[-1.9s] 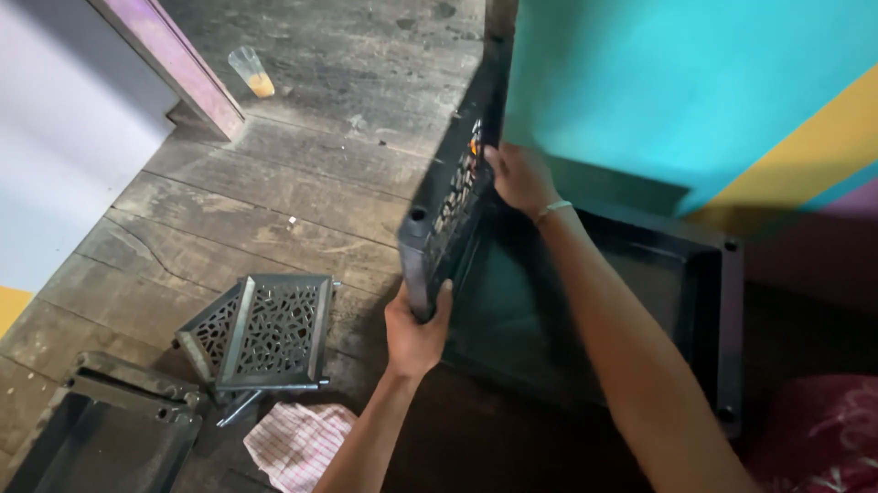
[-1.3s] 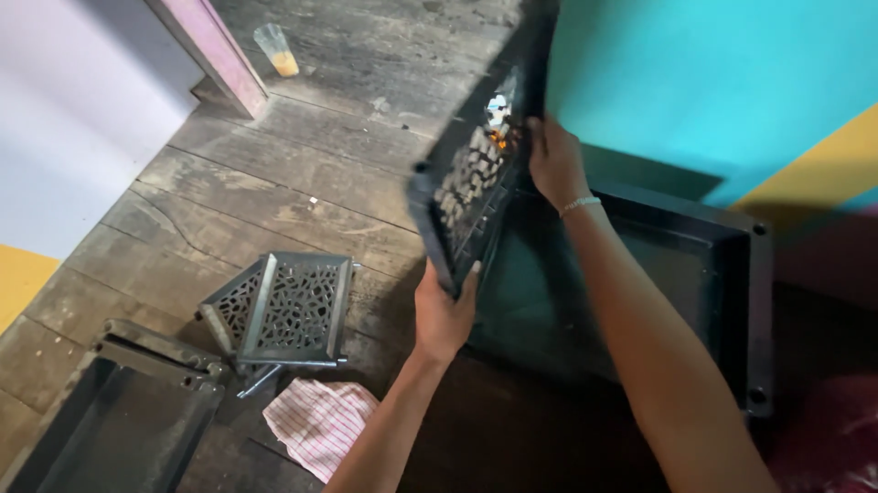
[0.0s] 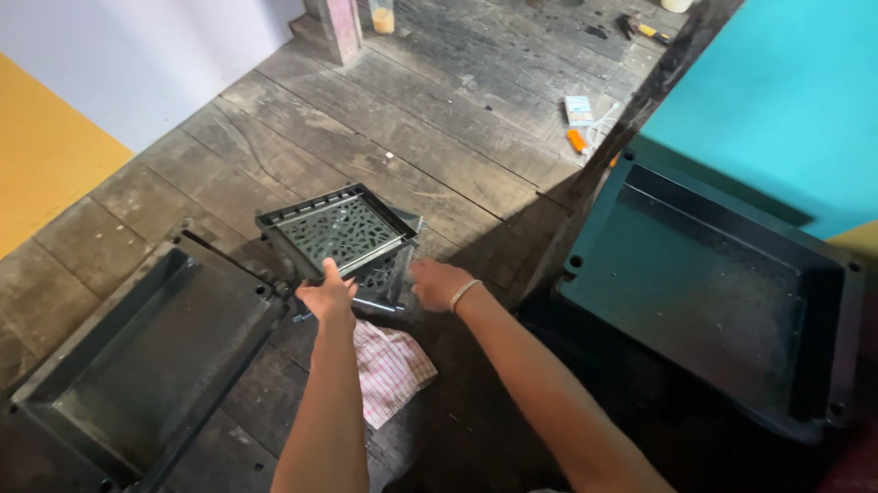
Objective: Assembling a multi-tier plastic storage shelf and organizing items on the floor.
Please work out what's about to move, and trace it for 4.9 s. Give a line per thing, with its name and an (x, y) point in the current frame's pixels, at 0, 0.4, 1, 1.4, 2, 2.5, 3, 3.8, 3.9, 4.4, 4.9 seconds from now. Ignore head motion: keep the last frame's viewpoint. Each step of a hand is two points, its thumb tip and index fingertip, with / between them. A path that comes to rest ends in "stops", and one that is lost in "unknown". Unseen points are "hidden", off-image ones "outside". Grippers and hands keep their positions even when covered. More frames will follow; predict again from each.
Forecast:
black plastic tiered tray shelf: (711, 288) (711, 288) (711, 288) (708, 277) (702, 252) (690, 240) (688, 240) (684, 234) (688, 237) (673, 244) (670, 248)
left hand: (330, 258)/(317, 268) (330, 264)/(292, 280) (582, 206)/(562, 197) (616, 227)/(596, 197) (621, 221)/(580, 212) (608, 214)/(586, 196) (586, 227)/(559, 222) (586, 218)/(561, 202) (587, 223)/(561, 206) (579, 221)/(550, 194) (571, 215)/(553, 196)
right hand: (415, 289)/(416, 277) (421, 290)/(421, 278) (608, 220)/(603, 216) (784, 249)/(799, 228) (856, 271)/(835, 288) (807, 282)/(841, 281) (807, 292)/(819, 287) (806, 288)/(865, 272) (801, 288)/(863, 276) (791, 285)/(842, 278) (792, 283)/(838, 273)

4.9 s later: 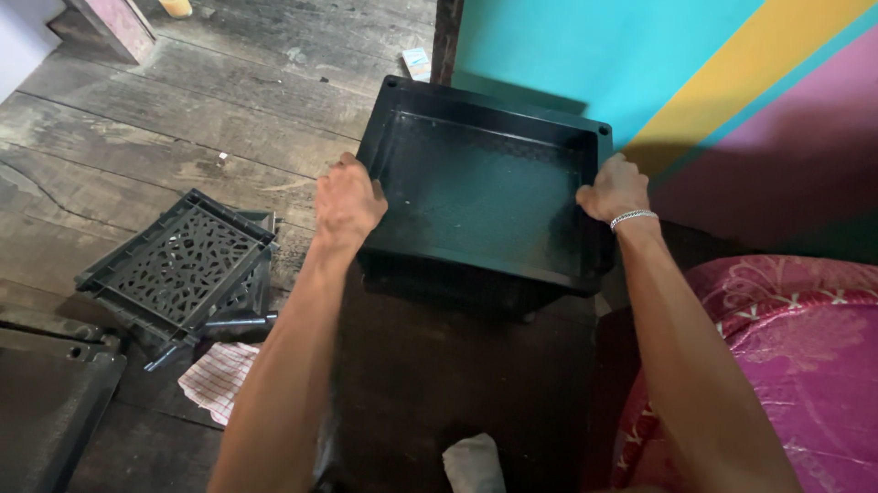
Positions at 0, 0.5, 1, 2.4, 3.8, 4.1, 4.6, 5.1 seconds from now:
black plastic tiered tray shelf: (484, 188) (485, 190) (479, 181) (403, 169) (415, 154) (417, 152) (404, 153) (405, 150)
left hand: (375, 182)/(352, 168) (375, 179)/(349, 164) (372, 169)/(344, 156) (520, 229)/(513, 209) (481, 245)/(454, 231) (487, 241)/(461, 228) (495, 233)/(467, 225) (500, 230)/(470, 227)
right hand: (585, 190)/(616, 171) (585, 188)/(616, 171) (582, 189)/(616, 171) (547, 187)/(527, 189) (549, 207)/(540, 200) (553, 189)/(530, 187) (473, 253)/(489, 225) (428, 291)/(445, 250)

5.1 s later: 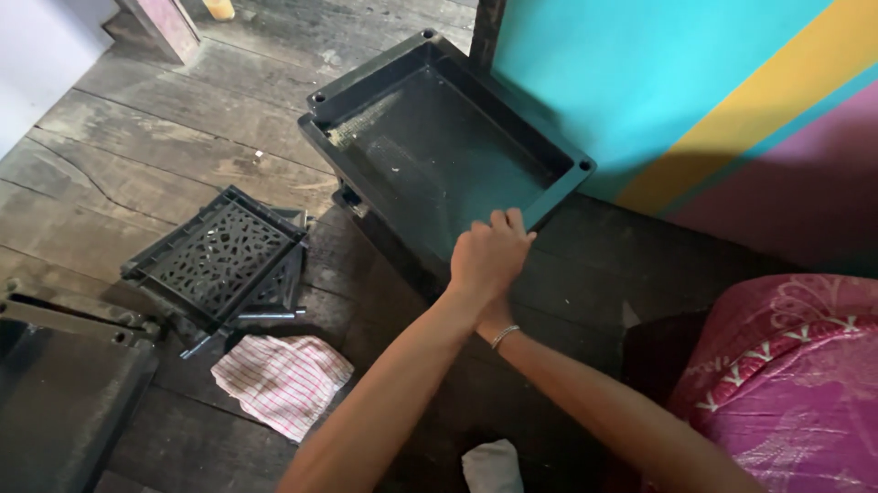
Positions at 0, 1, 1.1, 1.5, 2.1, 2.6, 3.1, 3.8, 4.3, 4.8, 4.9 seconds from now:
black plastic tiered tray shelf: (443, 153) (444, 136) (444, 138) (438, 138) (438, 147) (423, 153) (442, 142) (400, 147) (394, 173) (397, 178) (408, 178)
left hand: (532, 237)/(503, 232) (515, 274)/(500, 219) (504, 271)/(490, 229) (495, 273)/(493, 221) (477, 277)/(496, 225) (476, 275)/(492, 220) (551, 248)/(518, 211) (529, 221)/(488, 182) (521, 229)/(497, 213) (514, 253)/(491, 232) (514, 259)/(492, 238)
right hand: (456, 293)/(476, 253) (464, 255)/(500, 219) (464, 254)/(500, 216) (464, 253)/(523, 211) (464, 257)/(522, 211) (471, 260)/(483, 227) (543, 240)/(548, 213) (526, 197)/(541, 159) (538, 209)/(518, 204) (544, 201)/(517, 214) (546, 187)/(516, 206)

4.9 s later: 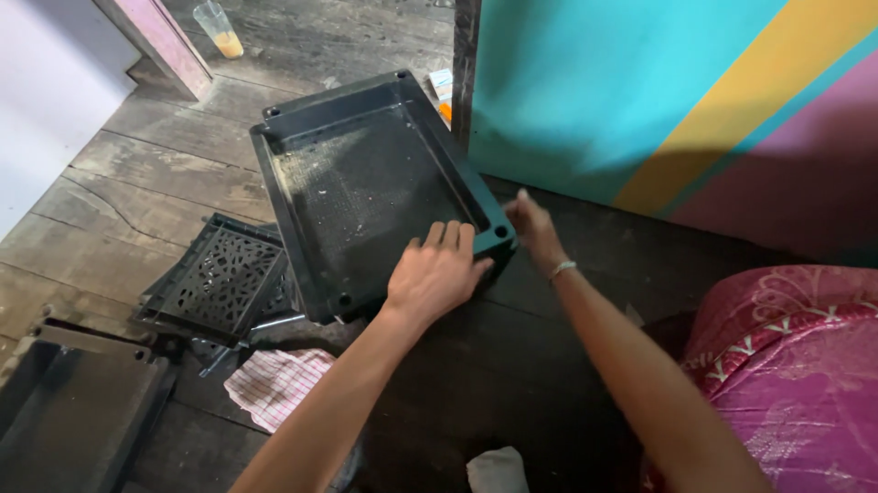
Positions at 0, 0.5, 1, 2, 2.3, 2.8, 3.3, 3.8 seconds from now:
black plastic tiered tray shelf: (377, 192) (382, 193) (384, 190) (383, 194) (417, 172) (383, 168) (349, 175) (342, 180)
left hand: (485, 261)/(462, 242) (458, 217)/(428, 200) (451, 288)/(455, 250) (476, 310)/(454, 253) (429, 298)/(433, 254) (315, 261)/(328, 230) (431, 234)/(437, 200) (458, 223)/(468, 156)
right hand: (522, 190)/(496, 212) (468, 209)/(476, 197) (463, 216)/(481, 192) (491, 190)/(488, 196) (526, 179)/(539, 170) (502, 205)/(523, 172) (458, 236)/(471, 210) (446, 241)/(455, 228)

